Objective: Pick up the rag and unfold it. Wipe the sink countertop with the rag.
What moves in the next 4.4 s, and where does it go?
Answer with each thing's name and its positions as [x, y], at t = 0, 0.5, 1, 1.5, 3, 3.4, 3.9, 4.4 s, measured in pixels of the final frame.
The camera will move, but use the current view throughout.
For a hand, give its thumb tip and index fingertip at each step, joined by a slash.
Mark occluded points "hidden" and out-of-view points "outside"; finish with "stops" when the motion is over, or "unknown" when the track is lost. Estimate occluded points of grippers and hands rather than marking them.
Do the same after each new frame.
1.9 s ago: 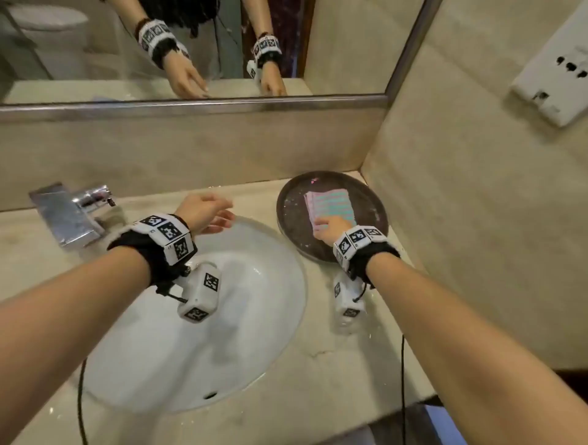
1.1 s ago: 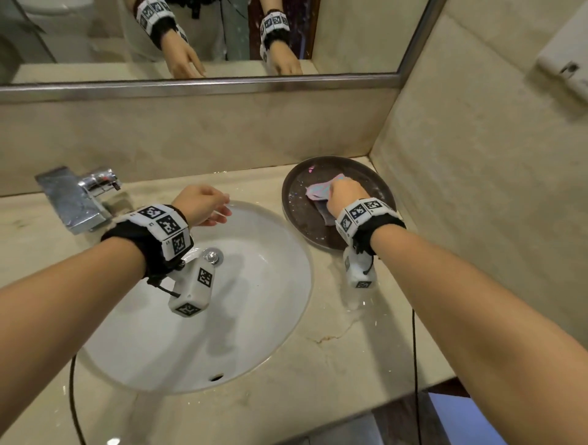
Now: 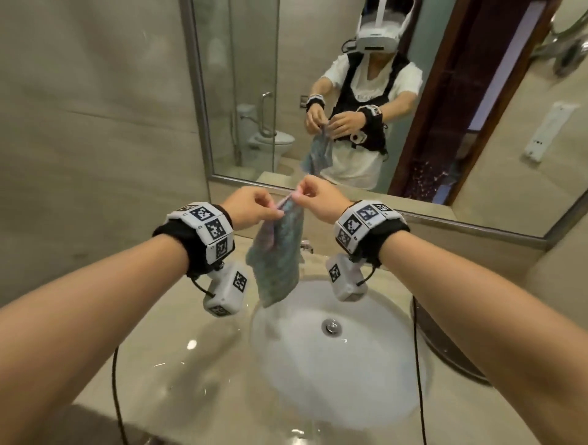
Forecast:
pink and blue striped rag: [277, 250] [223, 272] [221, 221] [222, 277] [235, 259] stops
left hand: [283, 216]/[274, 213] [201, 223]/[194, 223] [188, 196]/[186, 194] [198, 284]/[200, 281] [225, 271]/[224, 252] [228, 267]/[227, 248] stops
right hand: [291, 196]/[297, 197] [251, 271]/[268, 267] [255, 206]/[259, 206] [248, 283]/[260, 280] [241, 274]/[253, 254] [241, 272]/[255, 252] [243, 267]/[257, 247] [242, 267]/[255, 250]

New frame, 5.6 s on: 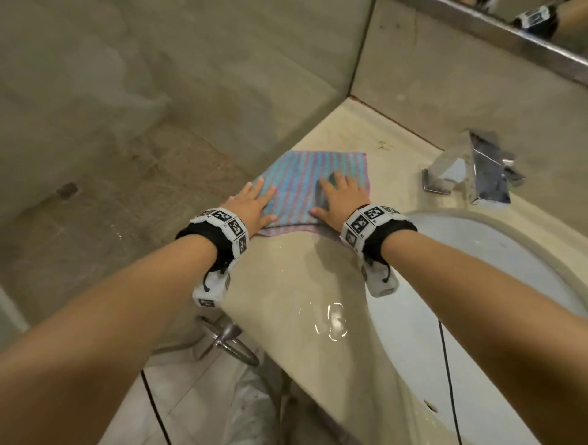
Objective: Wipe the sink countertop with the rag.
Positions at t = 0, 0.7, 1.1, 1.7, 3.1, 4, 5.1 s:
pink and blue striped rag: [308, 188] [284, 212] [277, 223] [284, 243] [312, 307] outside outside
left hand: [275, 215]/[273, 185] [211, 262]/[224, 237] [216, 275]/[229, 265] [272, 292]/[271, 284] [311, 383]/[301, 323] outside/[423, 383] outside
right hand: [310, 210]/[321, 180] [246, 264]/[234, 250] [260, 269]/[251, 267] [297, 319]/[306, 311] [332, 404]/[354, 323] outside/[520, 435] outside

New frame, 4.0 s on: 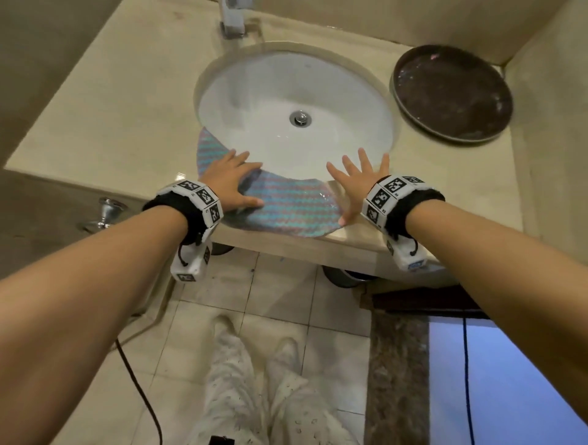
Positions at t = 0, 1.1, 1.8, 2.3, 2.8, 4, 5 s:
pink and blue striped rag: [276, 200] [366, 211] [394, 213] [428, 212] [444, 178] [431, 176] [327, 114]
left hand: [264, 203]/[259, 161] [342, 221]/[359, 186] [372, 214]/[393, 191] [400, 210]/[423, 188] [422, 181]/[436, 156] [400, 181]/[415, 161] [291, 89]/[296, 83]
right hand: [337, 226]/[330, 161] [382, 231]/[418, 177] [404, 242]/[420, 213] [447, 247]/[479, 218] [465, 196]/[494, 166] [453, 195]/[474, 165] [371, 119]/[370, 111]

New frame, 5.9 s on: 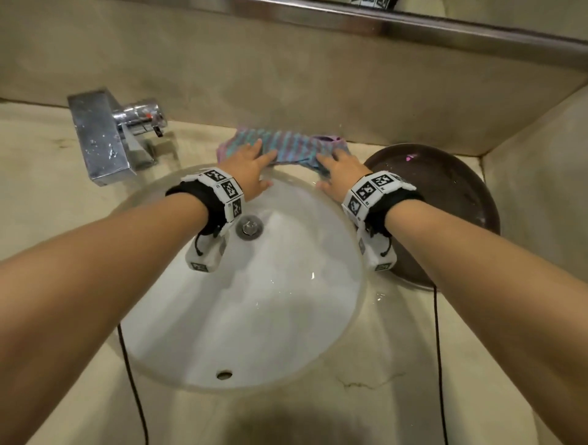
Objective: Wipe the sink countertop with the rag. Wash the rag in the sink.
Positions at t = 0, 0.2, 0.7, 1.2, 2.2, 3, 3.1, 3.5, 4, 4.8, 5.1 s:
pink and blue striped rag: [287, 149] [281, 148] [217, 141] [225, 143] [278, 155] [209, 81] [213, 79] [234, 124] [153, 155] [181, 175] [199, 185]
left hand: [269, 181]/[273, 151] [263, 187]/[269, 153] [209, 185]/[205, 146] [229, 187]/[217, 147] [270, 179]/[263, 141] [228, 127]/[228, 99] [228, 123]/[229, 103] [217, 117]/[209, 105] [133, 139]/[131, 163] [176, 189]/[167, 178] [193, 184]/[183, 170]
right hand: [317, 182]/[320, 155] [309, 179]/[312, 153] [242, 179]/[245, 141] [263, 195]/[259, 148] [311, 146]/[292, 140] [221, 14]/outside [230, 14]/outside [271, 160]/[267, 120] [174, 166]/[164, 155] [189, 176]/[199, 177] [199, 191]/[211, 190]

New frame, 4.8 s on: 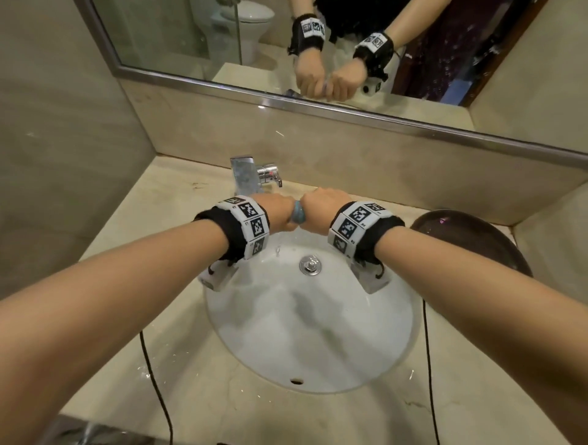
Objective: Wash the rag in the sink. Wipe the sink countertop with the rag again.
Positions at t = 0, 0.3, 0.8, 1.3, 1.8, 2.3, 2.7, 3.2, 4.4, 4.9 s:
pink and blue striped rag: [298, 212] [305, 220] [317, 196] [317, 207] [307, 211] [291, 216] [219, 227] [140, 232] [152, 264] [174, 214]
left hand: [295, 220]/[286, 213] [303, 219]/[294, 209] [315, 211]/[306, 215] [311, 221]/[306, 217] [296, 199]/[290, 196] [281, 223]/[277, 202] [209, 242]/[200, 222] [109, 219]/[120, 227] [127, 280]/[140, 262] [156, 228]/[166, 210]
right hand: [305, 212]/[307, 214] [307, 224]/[310, 225] [318, 222]/[318, 163] [323, 207]/[326, 196] [305, 221]/[319, 229] [288, 229]/[297, 220] [229, 225]/[232, 217] [156, 232]/[147, 219] [181, 279]/[177, 262] [197, 230]/[198, 215]

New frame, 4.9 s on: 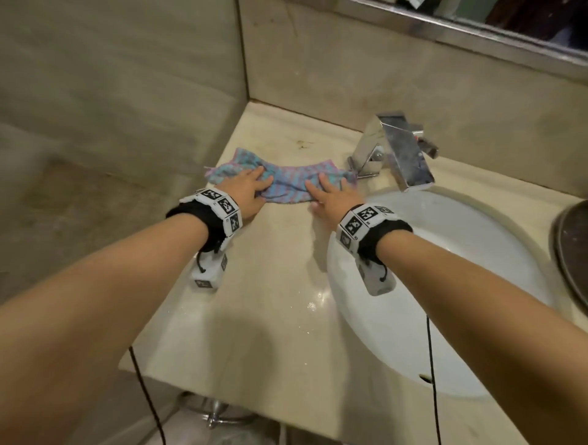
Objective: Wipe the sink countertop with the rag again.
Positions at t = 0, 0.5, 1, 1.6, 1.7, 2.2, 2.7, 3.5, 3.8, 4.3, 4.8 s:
pink and blue striped rag: [283, 180] [289, 137] [287, 142] [262, 226] [256, 245] [219, 311] [229, 321] [364, 418] [438, 441] [532, 429] outside
left hand: [265, 195]/[271, 174] [279, 163]/[280, 134] [276, 163]/[278, 136] [256, 249]/[248, 224] [252, 274]/[241, 245] [227, 357]/[210, 316] [239, 370]/[219, 325] outside/[350, 401] outside/[419, 423] outside/[513, 429] outside
right hand: [312, 202]/[307, 182] [310, 158]/[313, 139] [309, 168]/[308, 150] [297, 245]/[289, 219] [291, 267]/[282, 238] [258, 318]/[251, 283] [273, 330]/[262, 296] [411, 440]/[383, 398] outside/[452, 425] outside/[544, 411] outside

